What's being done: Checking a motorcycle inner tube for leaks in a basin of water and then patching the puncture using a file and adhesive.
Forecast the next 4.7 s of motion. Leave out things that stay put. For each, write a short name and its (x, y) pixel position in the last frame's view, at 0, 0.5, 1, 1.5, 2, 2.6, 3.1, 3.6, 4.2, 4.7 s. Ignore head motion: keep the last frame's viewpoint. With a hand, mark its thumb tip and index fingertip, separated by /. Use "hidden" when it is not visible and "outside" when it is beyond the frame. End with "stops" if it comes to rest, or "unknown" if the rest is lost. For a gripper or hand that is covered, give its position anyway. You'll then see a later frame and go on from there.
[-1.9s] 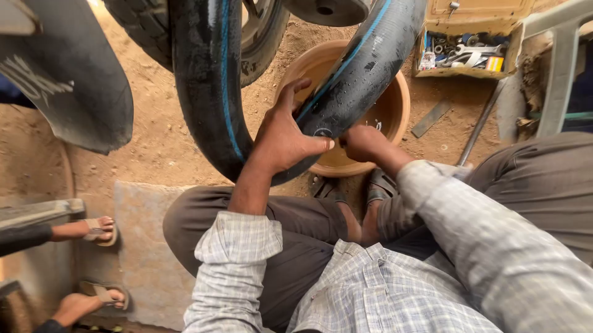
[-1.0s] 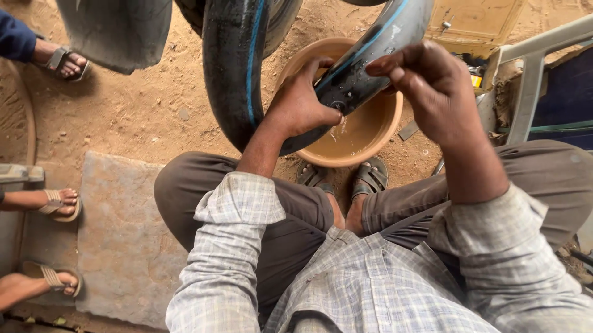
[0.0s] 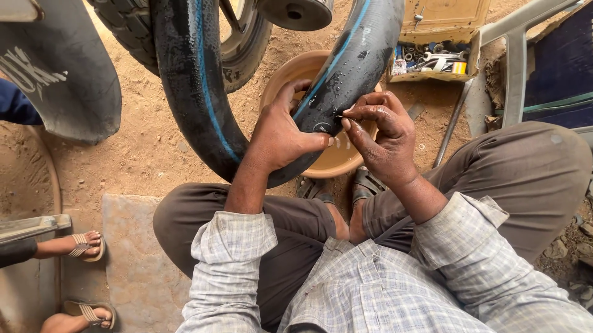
black inner tube with blue stripe: (236, 162) (237, 168) (236, 171) (237, 173) (235, 171) (229, 188) (179, 154) (187, 157) (193, 157) (192, 157)
small white matchstick: (340, 116) (340, 117) (339, 118) hidden hidden hidden hidden hidden hidden (313, 111)
left hand: (329, 142)/(309, 84) (329, 144)/(309, 84) (327, 146)/(311, 86) (329, 149)/(314, 88) (328, 147)/(310, 88) (334, 146)/(328, 104) (259, 133)/(290, 113) (265, 131)/(269, 97) (277, 130)/(291, 104) (278, 132)/(291, 104)
right hand: (344, 124)/(348, 115) (344, 125)/(349, 117) (343, 125)/(346, 116) (339, 124)/(343, 117) (346, 125)/(350, 116) (366, 115)/(367, 110) (341, 113)/(336, 108) (345, 108)/(343, 97) (326, 101)/(323, 91) (321, 118)/(319, 104)

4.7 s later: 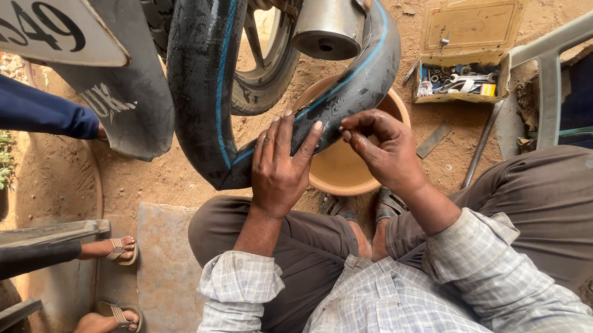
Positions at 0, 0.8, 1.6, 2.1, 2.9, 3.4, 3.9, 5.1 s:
black inner tube with blue stripe: (228, 168) (230, 170) (230, 173) (230, 171) (231, 161) (262, 157) (286, 135) (263, 150)
small white matchstick: (341, 129) (336, 136) (333, 137) (336, 141) hidden hidden hidden hidden
left hand: (306, 146)/(321, 122) (308, 149)/(314, 121) (310, 149)/(315, 125) (308, 150)/(315, 126) (289, 181)/(293, 156) (298, 153)/(235, 127) (282, 66)/(221, 3) (323, 178)/(300, 168)
right hand: (349, 135)/(346, 122) (340, 140)/(343, 133) (336, 141)/(340, 135) (342, 144)/(345, 138) (365, 80)/(371, 73) (342, 40)/(347, 7) (393, 71)/(369, 39) (389, 110)/(387, 91)

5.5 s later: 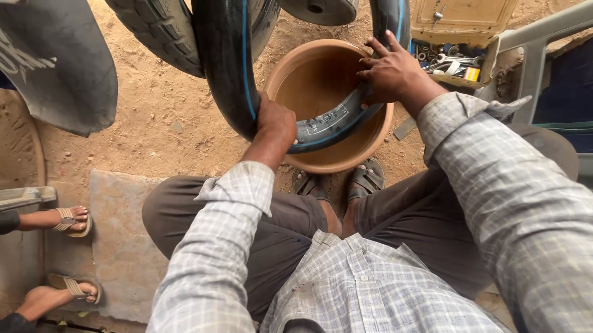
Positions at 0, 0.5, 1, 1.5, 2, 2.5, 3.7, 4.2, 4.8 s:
black inner tube with blue stripe: (241, 111) (246, 97) (249, 93) (251, 94) (254, 99) (246, 104) (228, 147) (223, 135) (225, 136)
left hand: (288, 131)/(282, 122) (293, 114)/(289, 108) (299, 108)/(296, 103) (300, 108)/(297, 101) (304, 106)/(300, 105) (303, 125)/(293, 116) (303, 160)/(309, 140) (310, 158)/(312, 131) (315, 156)/(312, 128)
right hand: (360, 110)/(354, 73) (358, 108)/(354, 71) (354, 94)/(360, 77) (347, 88)/(355, 81) (346, 86)/(353, 80) (349, 94)/(355, 83) (338, 82)/(325, 64) (328, 89)/(326, 85) (314, 86)/(305, 73)

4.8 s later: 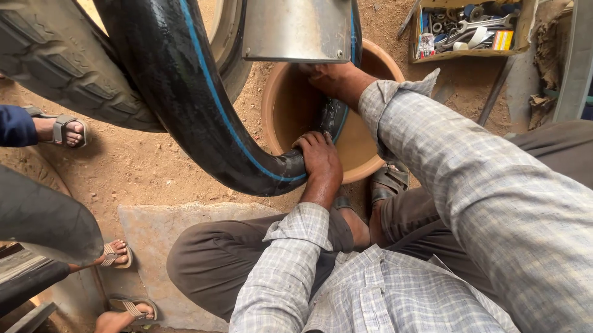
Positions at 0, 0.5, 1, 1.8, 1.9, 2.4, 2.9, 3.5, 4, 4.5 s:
black inner tube with blue stripe: (232, 157) (233, 156) (245, 156) (235, 165) (228, 169) (223, 183) (217, 199) (254, 199) (279, 185) (289, 185)
small metal valve key: outside outside outside outside outside outside outside (357, 36) (323, 100) (328, 106)
left hand: (330, 163)/(322, 132) (332, 161)/(324, 132) (331, 152)/(324, 133) (329, 168)/(326, 142) (329, 175)/(324, 146) (333, 172)/(324, 134) (374, 197)/(367, 162) (408, 261)/(411, 230) (312, 196)/(298, 173) (309, 188)/(296, 181)
right hand: (319, 82)/(306, 68) (322, 82)/(318, 72) (325, 83)/(327, 74) (369, 114)/(367, 111) (369, 111)/(370, 106) (457, 31)/(462, 17) outside (364, 30)/(365, 15) (337, 86)/(328, 70) (335, 82)/(329, 70)

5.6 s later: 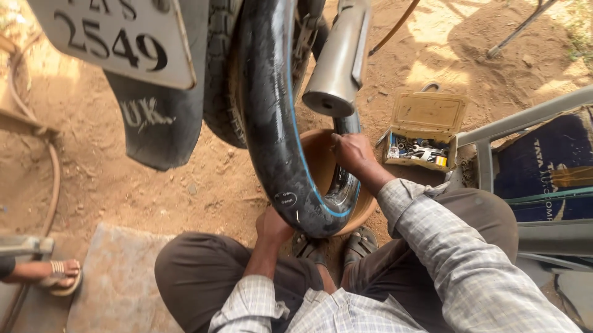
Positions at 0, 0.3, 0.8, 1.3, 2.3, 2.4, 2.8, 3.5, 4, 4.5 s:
black inner tube with blue stripe: (292, 190) (290, 184) (287, 186) (279, 186) (272, 171) (270, 172) (274, 176) (271, 175) (275, 180) (283, 178)
small metal valve key: (335, 137) (338, 135) (342, 140) (345, 137) (356, 133) (355, 135) (352, 140) (352, 144) (352, 140) (352, 135)
left hand: (301, 212)/(292, 207) (298, 216)/(288, 208) (331, 145)/(324, 134) (341, 136)/(337, 136) (350, 134)/(340, 139) (349, 133)/(337, 141) (346, 141)/(343, 136) (348, 137)/(338, 141) (350, 134)/(338, 142) (350, 124)/(344, 125)
right hand: (332, 147)/(336, 142) (338, 147)/(337, 135) (341, 144)/(340, 138) (344, 140)/(343, 139) (344, 150)/(348, 139) (344, 150)/(348, 142) (347, 149)/(349, 144) (345, 153)/(349, 148) (346, 152)/(349, 147) (349, 146)/(352, 143)

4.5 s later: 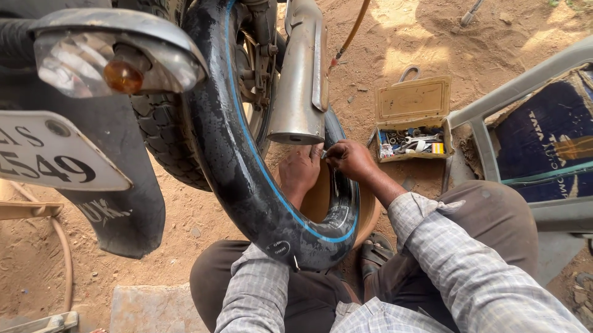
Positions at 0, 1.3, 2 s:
black inner tube with blue stripe: (264, 217) (292, 183) (246, 232)
small metal valve key: (324, 154) outside hidden
left hand: (320, 143)/(316, 142) (283, 187)/(293, 173) (298, 265)/(278, 243)
right hand: (328, 160)/(330, 156) outside (387, 183)/(387, 184)

